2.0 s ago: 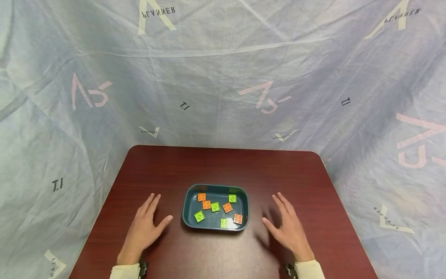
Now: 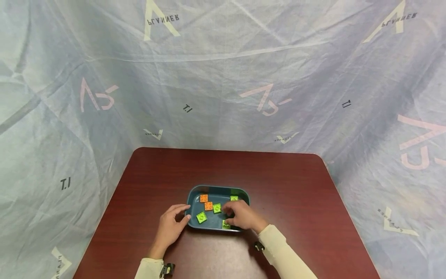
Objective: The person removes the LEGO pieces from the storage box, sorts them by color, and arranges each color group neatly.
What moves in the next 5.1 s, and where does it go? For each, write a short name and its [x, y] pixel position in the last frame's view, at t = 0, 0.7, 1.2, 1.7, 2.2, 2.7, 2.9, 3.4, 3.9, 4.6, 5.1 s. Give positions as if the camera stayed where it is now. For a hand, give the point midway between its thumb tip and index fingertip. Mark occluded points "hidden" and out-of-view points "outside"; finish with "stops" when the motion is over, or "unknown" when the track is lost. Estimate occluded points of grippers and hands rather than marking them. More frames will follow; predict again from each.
lime green square LEGO piece: [226, 225] [226, 225] [225, 224] [223, 219] [228, 210] [244, 189] [250, 185] [254, 185] [254, 189] stops
right hand: [223, 217] [222, 227] [222, 228] [222, 221] [228, 210] [245, 190] [251, 186] [256, 186] [257, 190] [257, 191] [257, 187]

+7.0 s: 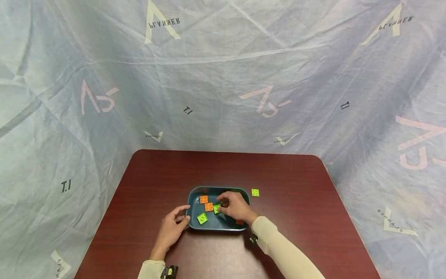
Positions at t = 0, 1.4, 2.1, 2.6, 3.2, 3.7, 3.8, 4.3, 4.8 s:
lime green square LEGO piece: [217, 208] [218, 205] [225, 199] [228, 195] [233, 192] [244, 191] [247, 191] [257, 192] [262, 192]
right hand: [218, 206] [215, 205] [225, 199] [230, 196] [234, 193] [245, 192] [248, 192] [258, 193] [265, 192]

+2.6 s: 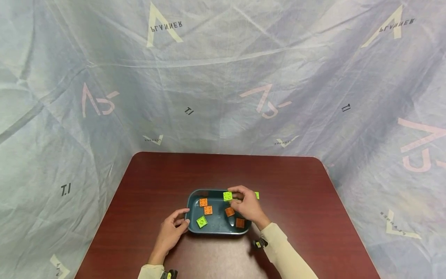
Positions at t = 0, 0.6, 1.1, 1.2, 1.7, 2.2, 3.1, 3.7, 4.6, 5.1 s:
lime green square LEGO piece: [228, 196] [233, 194] [244, 192] [247, 193] [257, 193] [262, 193] stops
right hand: [230, 197] [234, 195] [245, 194] [248, 194] [259, 195] [265, 194] [265, 195] [265, 195] [260, 189] [249, 192]

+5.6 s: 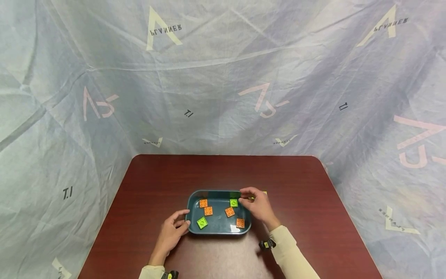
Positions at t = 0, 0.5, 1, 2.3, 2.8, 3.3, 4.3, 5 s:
orange square LEGO piece: [230, 212] [230, 212] [230, 212] [226, 212] [224, 212] [223, 211] [249, 195] [254, 200]
right hand: [241, 197] [231, 203] [227, 206] [222, 212] [221, 214] [221, 213] [249, 197] [254, 203]

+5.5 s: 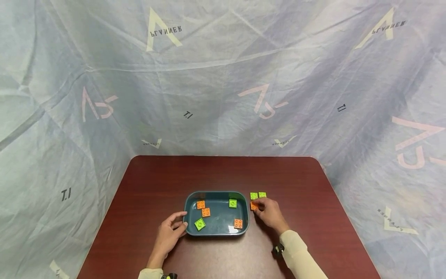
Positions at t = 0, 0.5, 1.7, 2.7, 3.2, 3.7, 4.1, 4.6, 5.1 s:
right hand: [254, 207] [254, 208] [247, 197] [223, 201] [214, 201] [210, 204] [206, 207] [205, 211] [206, 213]

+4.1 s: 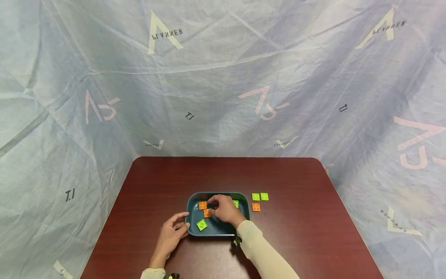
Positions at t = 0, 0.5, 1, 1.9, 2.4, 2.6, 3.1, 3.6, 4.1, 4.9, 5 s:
orange square LEGO piece: [208, 213] [208, 213] [208, 213] [209, 209] [214, 204] [217, 203] [225, 200] [237, 199] [249, 201] [264, 204] [265, 205]
right hand: [208, 208] [207, 212] [208, 213] [209, 209] [214, 204] [217, 203] [225, 201] [238, 200] [251, 201] [265, 205] [266, 205]

